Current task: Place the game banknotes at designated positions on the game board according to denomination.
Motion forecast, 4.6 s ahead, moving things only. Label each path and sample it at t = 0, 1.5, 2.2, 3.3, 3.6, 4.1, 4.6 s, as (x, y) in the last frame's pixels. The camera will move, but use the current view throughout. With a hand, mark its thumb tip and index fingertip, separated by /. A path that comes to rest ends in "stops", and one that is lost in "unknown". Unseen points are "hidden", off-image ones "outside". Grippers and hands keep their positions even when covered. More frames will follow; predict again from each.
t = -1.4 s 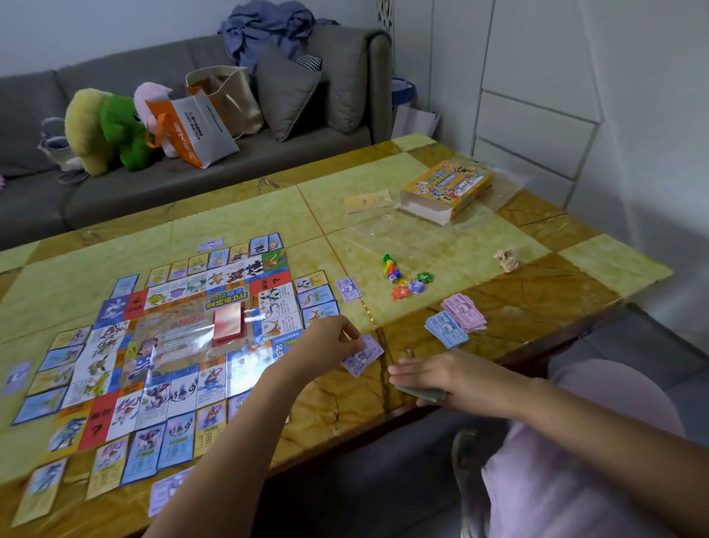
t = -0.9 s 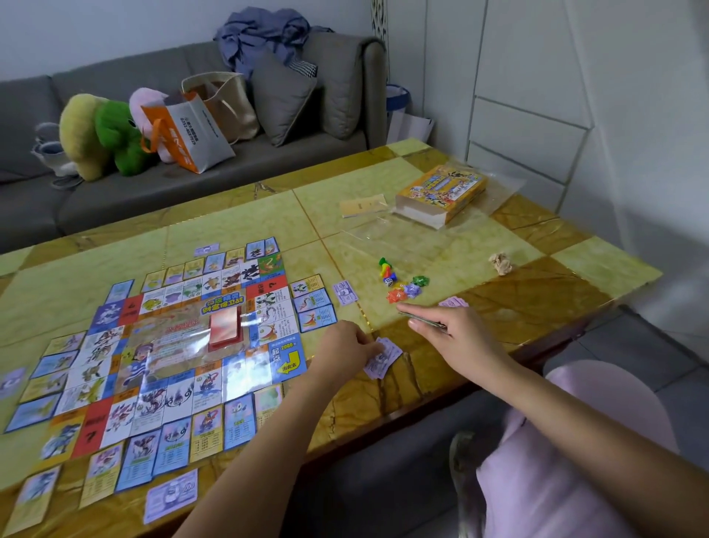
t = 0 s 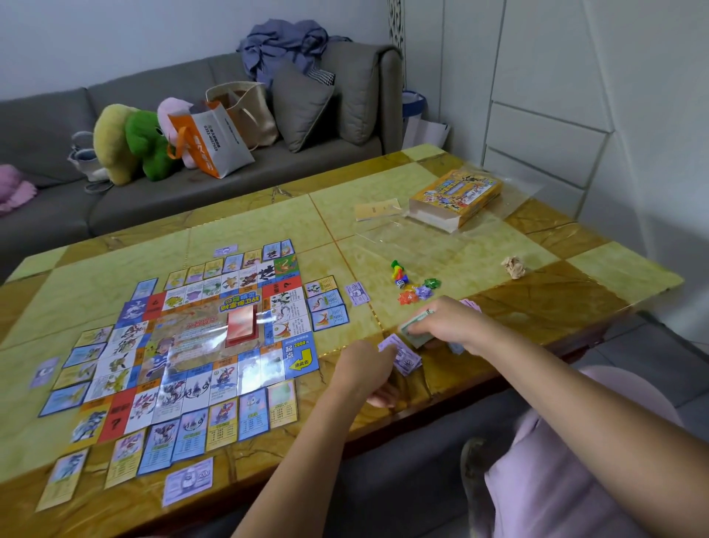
stack of green banknotes: (415, 329) (329, 331) (282, 337) (249, 325) (220, 310) (160, 326) (139, 327)
green banknote: hidden hidden hidden hidden (249, 312) (225, 250) (219, 241)
left hand: (389, 348)/(390, 380) (328, 328)/(339, 320) (283, 326)/(295, 319) (262, 319)/(269, 314) (234, 304)/(242, 302) (162, 316)/(176, 305) (139, 323)/(155, 309)
right hand: (408, 329)/(411, 329) (331, 324)/(351, 325) (339, 284)/(347, 290) (264, 328)/(285, 327) (244, 316)/(255, 322) (227, 251)/(224, 245) (215, 238)/(220, 237)

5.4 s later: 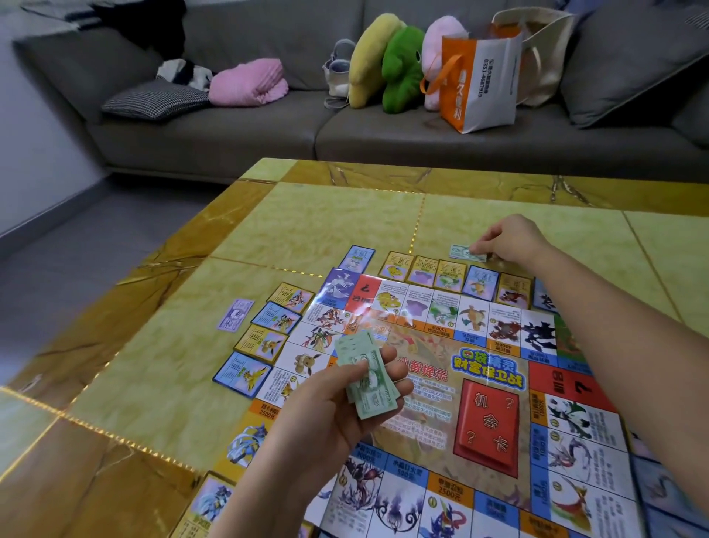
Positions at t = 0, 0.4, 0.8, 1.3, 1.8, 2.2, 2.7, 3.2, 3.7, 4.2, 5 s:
stack of green banknotes: (367, 374) (348, 359) (271, 342) (153, 347) (114, 358) (109, 357) (121, 349) (127, 336) (179, 381) (265, 512) outside
green banknote: hidden hidden (307, 326) (272, 307) (229, 306) (233, 317) stops
green banknote: hidden hidden hidden hidden hidden hidden hidden (185, 323) (238, 367) (347, 494) outside
left hand: (370, 364)/(401, 357) (358, 358)/(376, 337) (309, 337)/(310, 328) (148, 336)/(171, 316) (118, 342)/(139, 319) (114, 346)/(133, 320) (122, 345)/(141, 326) (160, 326)/(158, 320) (202, 375)/(224, 360) (301, 514)/(315, 504) (285, 527)/outside
right hand: (467, 249)/(478, 250) (437, 226)/(448, 239) (312, 352)/(326, 348) (278, 289)/(272, 286) (215, 291)/(233, 289) (221, 306)/(240, 301) (208, 293)/(226, 286) (134, 342)/(178, 331) (214, 383)/(228, 389) (337, 513)/(323, 465) outside

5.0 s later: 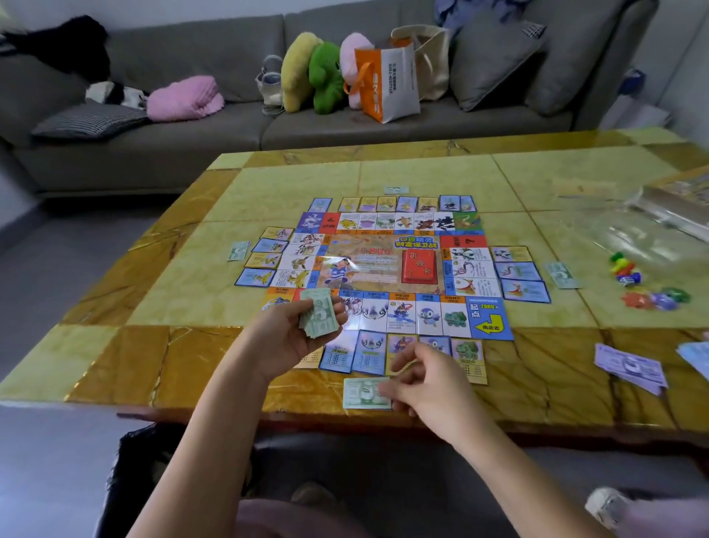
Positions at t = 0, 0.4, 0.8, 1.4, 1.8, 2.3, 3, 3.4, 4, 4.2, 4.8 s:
stack of green banknotes: (319, 313) (322, 315) (398, 328) (586, 361) (662, 338) (661, 346) (642, 329) stops
stack of blue banknotes: (697, 357) (697, 357) (697, 357) (697, 357) (697, 357) (697, 357) (697, 357) (697, 357) (704, 378) (707, 395) outside
left hand: (313, 302)/(340, 303) (317, 305)/(342, 307) (392, 311)/(421, 317) (587, 368)/(618, 387) (640, 329)/(659, 346) (640, 385)/(625, 321) (633, 377)/(616, 330) (639, 379)/(646, 354) (650, 381)/(658, 357) (666, 390)/(661, 360) (691, 383)/(660, 351)
right hand: (377, 387)/(393, 373) (375, 387)/(390, 378) (416, 303)/(412, 273) (579, 336)/(542, 304) (670, 326)/(647, 315) (673, 344)/(664, 335) (648, 322)/(642, 316) (669, 318)/(662, 312) outside/(696, 363) outside outside

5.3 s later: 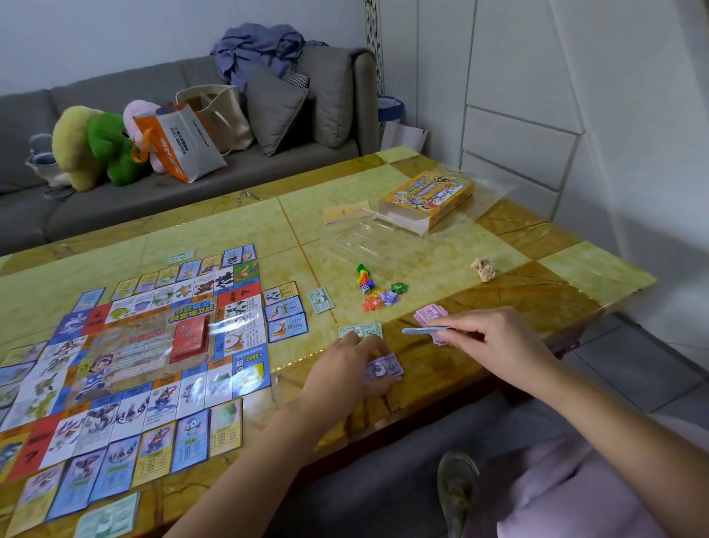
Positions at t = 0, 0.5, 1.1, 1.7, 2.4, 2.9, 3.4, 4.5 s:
stack of blue banknotes: (425, 329) (399, 319) (305, 359) (239, 357) (170, 378) (159, 379) (185, 362) (165, 339)
blue banknote: hidden hidden hidden hidden hidden (218, 351) (320, 292) (292, 301)
left hand: (397, 374)/(389, 344) (348, 321)/(369, 331) (293, 341)/(318, 352) (243, 350)/(264, 344) (193, 367)/(196, 365) (184, 368)/(187, 370) (202, 354)/(211, 355) (175, 329)/(189, 325)
right hand: (440, 338)/(428, 319) (417, 322)/(398, 307) (314, 353)/(305, 325) (244, 349)/(258, 347) (196, 366)/(196, 350) (218, 347)/(221, 346) (315, 288)/(314, 280) (242, 278)/(264, 283)

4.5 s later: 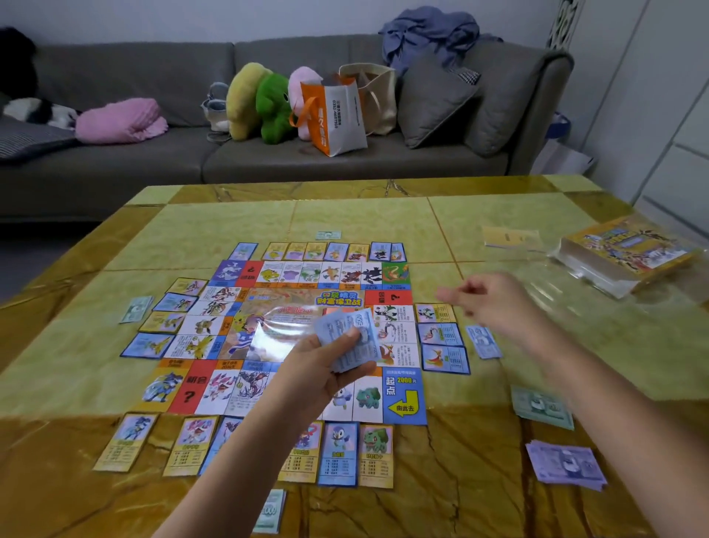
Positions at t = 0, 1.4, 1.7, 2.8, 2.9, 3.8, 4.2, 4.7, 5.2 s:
stack of blue banknotes: (348, 339) (233, 309) (234, 310) (129, 291) (110, 298) outside outside outside outside
blue banknote: hidden hidden hidden hidden (135, 265) (125, 297) (130, 306) (133, 308) (126, 308)
left hand: (356, 331)/(364, 327) (236, 303)/(253, 296) (236, 303)/(252, 295) (141, 282)/(148, 273) (119, 286)/(128, 278) outside outside outside outside/(4, 302)
right hand: (432, 295)/(448, 307) (324, 227)/(326, 227) (327, 230)/(330, 228) (141, 277)/(152, 275) (134, 265)/(140, 269) (125, 294)/(132, 288) (127, 305)/(137, 294) (132, 307)/(137, 294) (133, 297)/(110, 295)

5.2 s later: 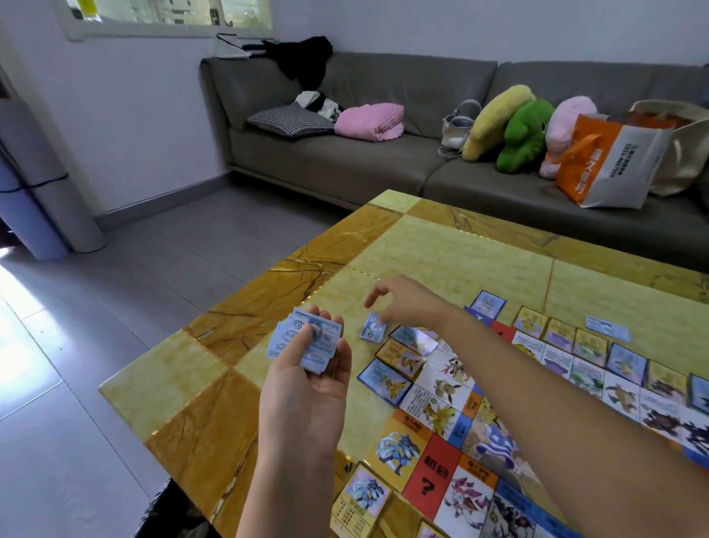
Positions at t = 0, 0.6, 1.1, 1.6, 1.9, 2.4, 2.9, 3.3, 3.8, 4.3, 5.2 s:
stack of blue banknotes: (306, 339) (314, 340) (327, 340) (406, 382) (462, 435) outside outside outside outside outside outside
left hand: (315, 324)/(322, 305) (321, 325)/(329, 306) (336, 327)/(345, 313) (430, 378)/(439, 378) (495, 434)/(493, 434) outside outside outside outside outside outside
right hand: (382, 318)/(366, 308) (380, 329)/(359, 314) (397, 294)/(372, 289) (427, 384)/(434, 375) (500, 467)/(508, 469) outside outside outside outside outside outside

